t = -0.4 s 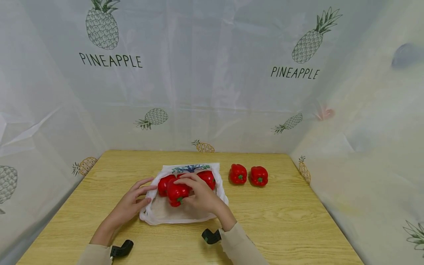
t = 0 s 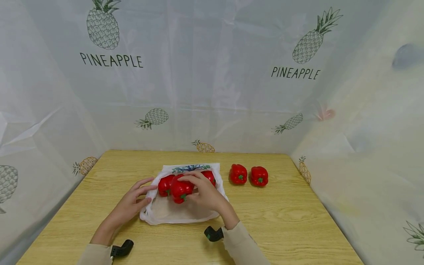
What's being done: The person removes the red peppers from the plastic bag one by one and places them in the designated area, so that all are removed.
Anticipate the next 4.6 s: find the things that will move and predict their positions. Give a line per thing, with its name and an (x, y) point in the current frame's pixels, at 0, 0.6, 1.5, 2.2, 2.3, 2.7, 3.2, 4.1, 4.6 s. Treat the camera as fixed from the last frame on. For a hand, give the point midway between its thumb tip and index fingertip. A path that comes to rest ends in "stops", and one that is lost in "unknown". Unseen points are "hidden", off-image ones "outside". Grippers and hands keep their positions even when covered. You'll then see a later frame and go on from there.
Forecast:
red bell pepper: (182, 190) (188, 185) (194, 181) (202, 180) (203, 179) (208, 178) (216, 176) (238, 170) (256, 167)
right hand: (181, 191) (187, 187) (195, 183) (202, 182) (203, 181) (208, 179) (215, 178) (238, 172) (258, 168)

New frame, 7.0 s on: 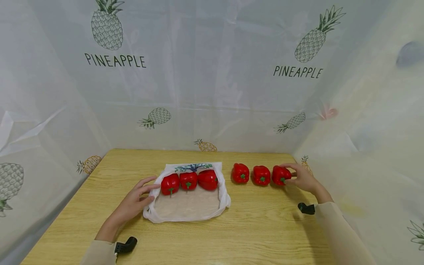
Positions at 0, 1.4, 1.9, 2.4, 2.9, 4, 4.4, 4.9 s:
right hand: (286, 177) (287, 179) (288, 176) (273, 171) (246, 175) (213, 183) stops

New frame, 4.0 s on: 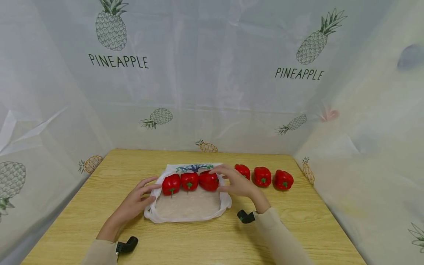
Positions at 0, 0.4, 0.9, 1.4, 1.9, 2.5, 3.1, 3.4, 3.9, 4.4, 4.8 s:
red bell pepper: (209, 181) (209, 180) (208, 179) (209, 182) (209, 185) (209, 187) stops
right hand: (214, 183) (212, 184) (211, 185) (208, 186) (206, 187) (207, 189) (208, 193) (207, 194) (208, 192) (209, 192) (211, 189)

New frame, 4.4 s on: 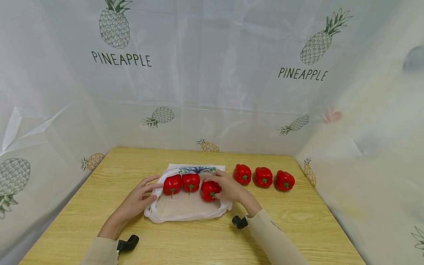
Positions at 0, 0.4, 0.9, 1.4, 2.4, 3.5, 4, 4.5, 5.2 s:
red bell pepper: (211, 191) (213, 188) (224, 183) (241, 181) (250, 186) (248, 193) stops
right hand: (210, 192) (212, 189) (225, 183) (243, 182) (251, 188) (250, 194) stops

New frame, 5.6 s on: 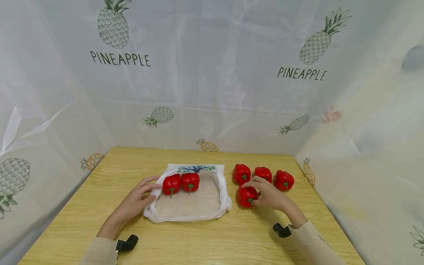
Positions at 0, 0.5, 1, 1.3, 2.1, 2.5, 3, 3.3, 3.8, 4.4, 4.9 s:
right hand: (250, 198) (251, 199) (248, 193) (241, 190) (216, 184) (204, 183) (195, 182) (192, 183) (189, 183) stops

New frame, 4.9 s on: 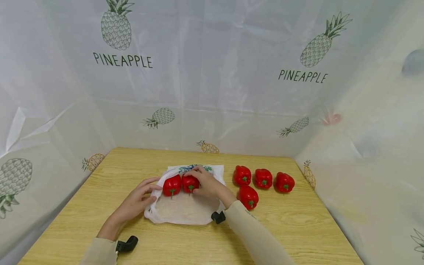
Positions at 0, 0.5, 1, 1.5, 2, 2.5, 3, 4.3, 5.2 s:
red bell pepper: (191, 184) (191, 185) (193, 186) (194, 188) (197, 190) (204, 193) (214, 191) (254, 183) (270, 190)
right hand: (188, 185) (187, 185) (190, 187) (192, 191) (196, 193) (202, 196) (213, 195) (256, 188) (273, 193)

